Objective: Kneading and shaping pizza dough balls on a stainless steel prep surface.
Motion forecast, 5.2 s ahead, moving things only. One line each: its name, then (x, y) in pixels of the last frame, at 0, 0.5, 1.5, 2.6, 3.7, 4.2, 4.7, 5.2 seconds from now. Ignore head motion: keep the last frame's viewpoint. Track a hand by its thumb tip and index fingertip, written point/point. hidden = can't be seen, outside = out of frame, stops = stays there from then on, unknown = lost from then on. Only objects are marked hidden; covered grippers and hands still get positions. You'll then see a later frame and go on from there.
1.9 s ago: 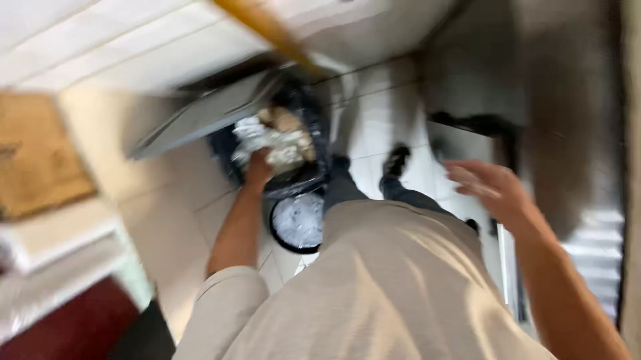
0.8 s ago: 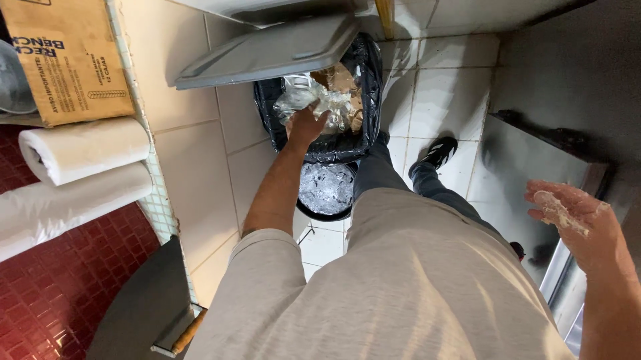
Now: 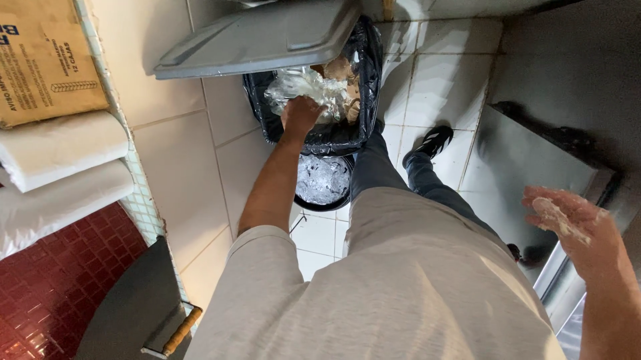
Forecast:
left hand: (327, 106)/(317, 105) (349, 117)/(343, 121) (582, 145)/(571, 161) (582, 109)/(626, 107) (336, 112)/(328, 97) (352, 66)/(330, 78) (321, 62)/(337, 52) (344, 91)/(308, 74)
right hand: (541, 208)/(534, 196) (548, 218)/(536, 210) outside (573, 161)/(637, 124) (330, 80)/(344, 96) (321, 71)/(312, 80) (300, 67)/(300, 72) (315, 25)/(312, 57)

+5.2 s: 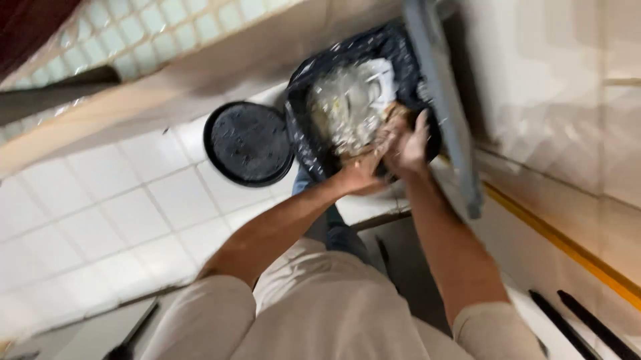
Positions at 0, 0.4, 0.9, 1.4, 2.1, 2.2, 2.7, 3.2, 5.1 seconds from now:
left hand: (392, 179)/(392, 134) (387, 177)/(393, 160) (378, 153)/(391, 147) (386, 123)/(379, 125) (367, 146)/(376, 137) (367, 149)/(387, 146) (364, 148)/(369, 140) (362, 175)/(374, 170) unknown
right hand: (430, 113)/(401, 122) (412, 130)/(380, 137) (384, 159)/(367, 146) (390, 142)/(378, 129) (392, 133)/(384, 128) (397, 144)/(386, 140) (402, 146)/(397, 121) (403, 206)/(402, 171) outside

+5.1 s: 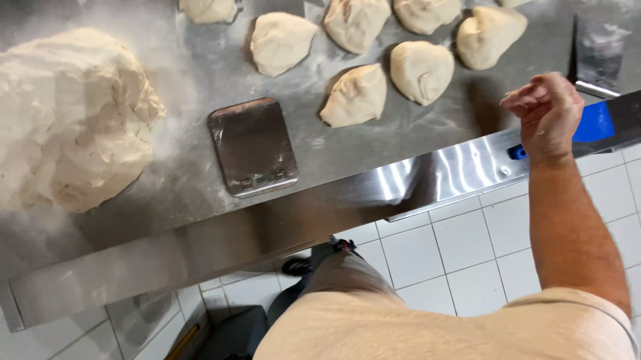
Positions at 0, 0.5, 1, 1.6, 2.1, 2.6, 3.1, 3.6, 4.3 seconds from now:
metal dough scraper: (599, 55) (605, 46) outside outside stops
right hand: (555, 79)/(544, 92) (569, 67)/outside outside outside outside outside outside/(623, 27) (595, 56)/(610, 11) outside

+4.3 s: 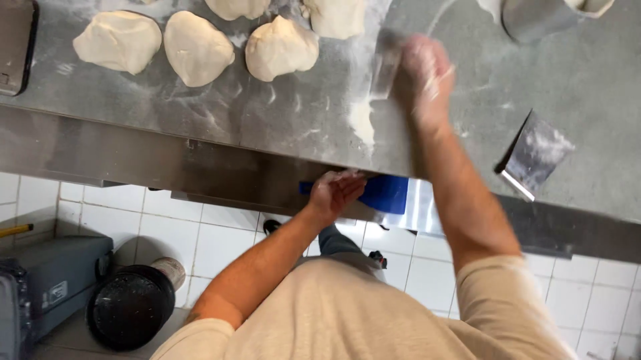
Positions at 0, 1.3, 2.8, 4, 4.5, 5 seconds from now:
left hand: (339, 177)/(356, 174) (167, 213)/(192, 205) outside outside outside outside
right hand: (415, 49)/(399, 53) (210, 142)/(180, 158) outside outside outside outside

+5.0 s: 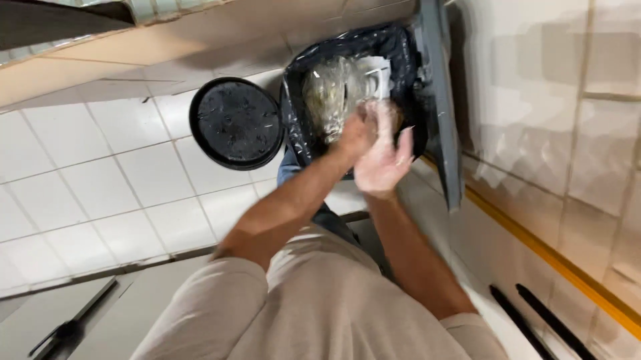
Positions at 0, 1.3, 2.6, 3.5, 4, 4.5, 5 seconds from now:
left hand: (376, 119)/(373, 114) (364, 125)/(370, 128) (356, 165)/(358, 140) (352, 176)/(364, 148) (357, 117)/(367, 119) (359, 120)/(370, 127) (361, 109)/(386, 120)
right hand: (413, 136)/(380, 109) (377, 124)/(365, 121) (358, 135)/(346, 131) (365, 126)/(354, 138) (371, 150)/(367, 141) (373, 158)/(371, 150) (368, 146)/(357, 141)

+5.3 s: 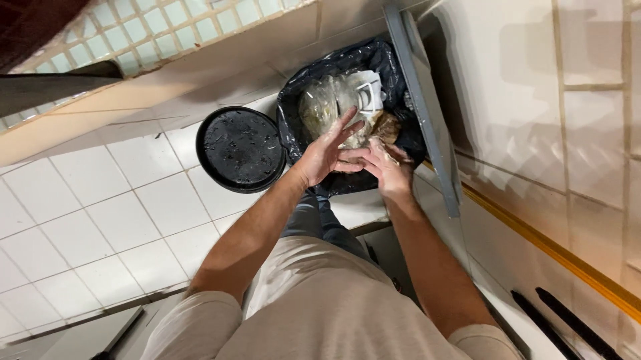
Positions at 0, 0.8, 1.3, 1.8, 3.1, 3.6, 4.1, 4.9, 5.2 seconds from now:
left hand: (337, 119)/(355, 108) (349, 134)/(365, 119) (361, 155)/(361, 150) (369, 146)/(364, 138) (366, 151)/(363, 147) (371, 154)/(364, 142) (374, 140)/(363, 132) (370, 188)/(380, 173) (338, 162)/(346, 156)
right hand: (375, 142)/(365, 140) (372, 147)/(351, 149) (382, 140)/(362, 147) (371, 141)/(357, 130) (352, 163)/(364, 143) (353, 154)/(356, 141) (350, 165)/(358, 154) (423, 156)/(344, 173) (427, 160)/(354, 167)

